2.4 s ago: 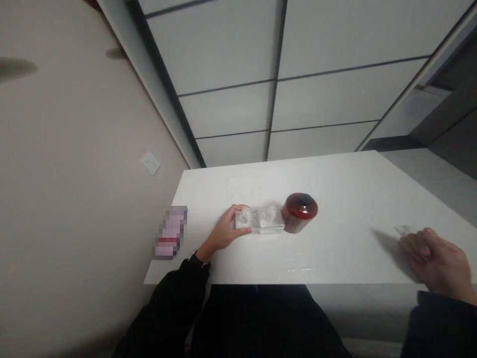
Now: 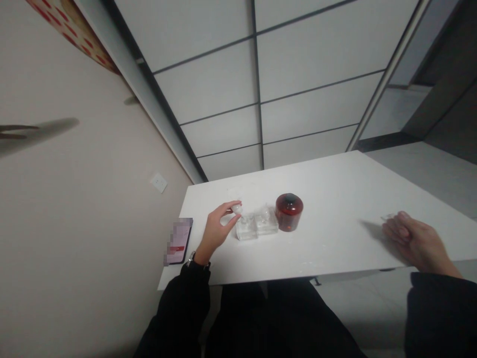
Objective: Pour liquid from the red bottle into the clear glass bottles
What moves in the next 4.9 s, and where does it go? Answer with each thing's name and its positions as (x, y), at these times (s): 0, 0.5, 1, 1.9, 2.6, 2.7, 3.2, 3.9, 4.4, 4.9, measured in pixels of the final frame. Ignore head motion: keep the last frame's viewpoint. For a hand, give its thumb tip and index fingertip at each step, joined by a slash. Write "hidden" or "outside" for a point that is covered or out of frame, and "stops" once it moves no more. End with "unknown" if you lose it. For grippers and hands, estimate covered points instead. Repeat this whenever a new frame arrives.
white spray pump cap with tube: (238, 210) (228, 199) (232, 191) stops
left hand: (239, 214)/(240, 204) (230, 201)/(224, 191) (234, 187)/(233, 184) (214, 211)/(216, 198) (213, 220)/(212, 205) (243, 221)/(239, 202) (264, 231)/(262, 211) (265, 230)/(262, 212) (265, 229)/(261, 213) (266, 229)/(261, 216)

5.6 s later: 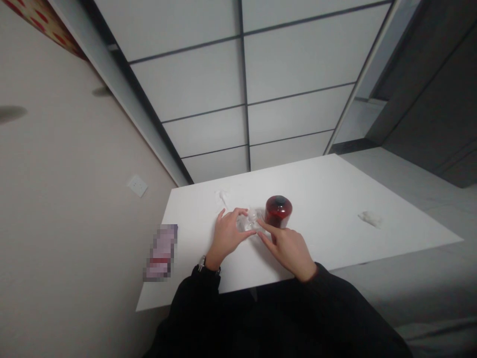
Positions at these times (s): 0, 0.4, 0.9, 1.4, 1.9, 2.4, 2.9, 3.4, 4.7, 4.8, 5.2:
white spray pump cap with tube: (250, 219) (249, 219) (249, 219) (250, 219) (250, 213) (248, 205) (248, 204) (242, 194) hidden hidden hidden
left hand: (256, 232)/(249, 216) (256, 232)/(248, 217) (256, 232)/(247, 218) (255, 231)/(248, 216) (254, 226)/(250, 204) (250, 212)/(249, 199) (250, 209)/(248, 198) (244, 199)/(243, 186) (284, 201)/(291, 200) (284, 201)/(286, 199) (280, 205)/(295, 199)
right hand: (260, 233)/(258, 221) (260, 233)/(258, 221) (260, 233)/(258, 221) (260, 234)/(258, 221) (260, 234)/(258, 220) (261, 235)/(258, 221) (261, 235)/(258, 221) (261, 237)/(259, 221) (277, 219)/(271, 196) stops

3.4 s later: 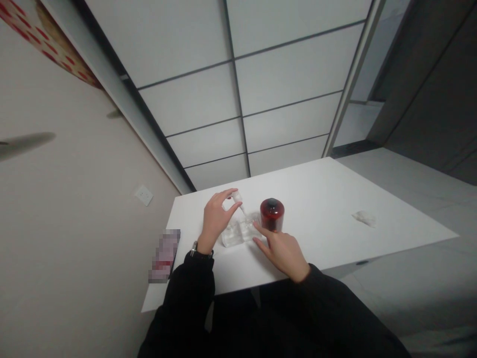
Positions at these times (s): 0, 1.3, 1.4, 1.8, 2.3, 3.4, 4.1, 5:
clear square glass bottle: (232, 234) (232, 234) (232, 234) (232, 234) (232, 234) (232, 234) (232, 234) (224, 241)
dark red bottle: (272, 215) (273, 218) (272, 216) (272, 217) (272, 217) (319, 216) (293, 237) (261, 245)
small black bottle cap: (273, 203) (274, 202) (272, 199) (272, 201) (266, 186) (267, 199) stops
left hand: (239, 203)/(237, 191) (274, 203)/(281, 202) (275, 203)/(277, 201) (271, 207)/(284, 200) (273, 193)/(273, 188) (267, 202)/(277, 192) (238, 245)/(223, 217) (229, 254)/(218, 231)
right hand: (256, 238)/(255, 224) (270, 221)/(264, 199) (270, 221)/(264, 199) (270, 222)/(265, 200) (271, 222)/(266, 201) (313, 224)/(314, 201) (284, 246)/(293, 221) (252, 257)/(260, 230)

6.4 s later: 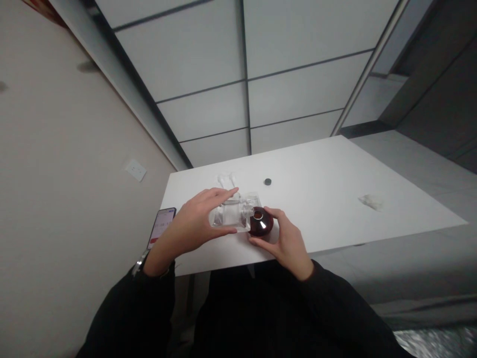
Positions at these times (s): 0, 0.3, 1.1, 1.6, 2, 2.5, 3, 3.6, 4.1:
left hand: (238, 229)/(239, 190) (237, 229)/(241, 190) (238, 228)/(244, 192) (238, 227)/(245, 194) (239, 228)/(245, 195) (242, 228)/(244, 197) (241, 228)/(244, 198) (242, 226)/(245, 200) (242, 225)/(247, 203)

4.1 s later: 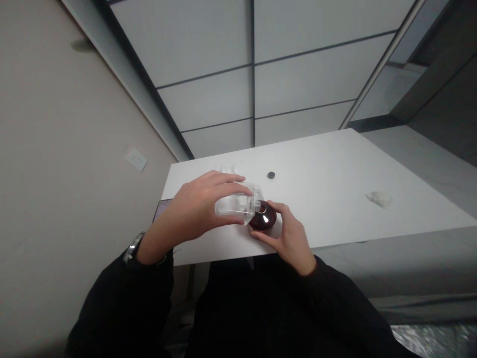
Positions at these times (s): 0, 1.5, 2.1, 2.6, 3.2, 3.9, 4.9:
clear square glass bottle: (236, 205) (239, 206) (242, 206) (246, 206) (252, 203) (256, 199) (245, 203)
left hand: (244, 219)/(250, 196) (246, 218)/(255, 198) (250, 216)/(258, 199) (252, 214)/(260, 198) (255, 216)/(267, 201) (263, 221)/(269, 214) (247, 224)/(261, 174)

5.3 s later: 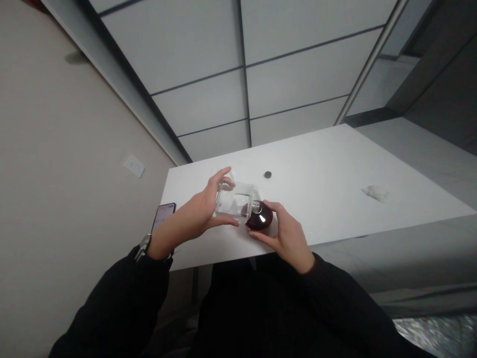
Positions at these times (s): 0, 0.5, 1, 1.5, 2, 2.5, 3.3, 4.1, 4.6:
clear square glass bottle: (235, 203) (237, 202) (244, 200) (249, 200) (253, 200) (256, 200) (261, 198) (266, 199) (267, 198)
left hand: (240, 226)/(231, 169) (243, 226)/(236, 165) (248, 222)/(250, 163) (249, 216)/(257, 164) (252, 215)/(263, 165) (254, 214)/(268, 166) (258, 211)/(275, 168) stops

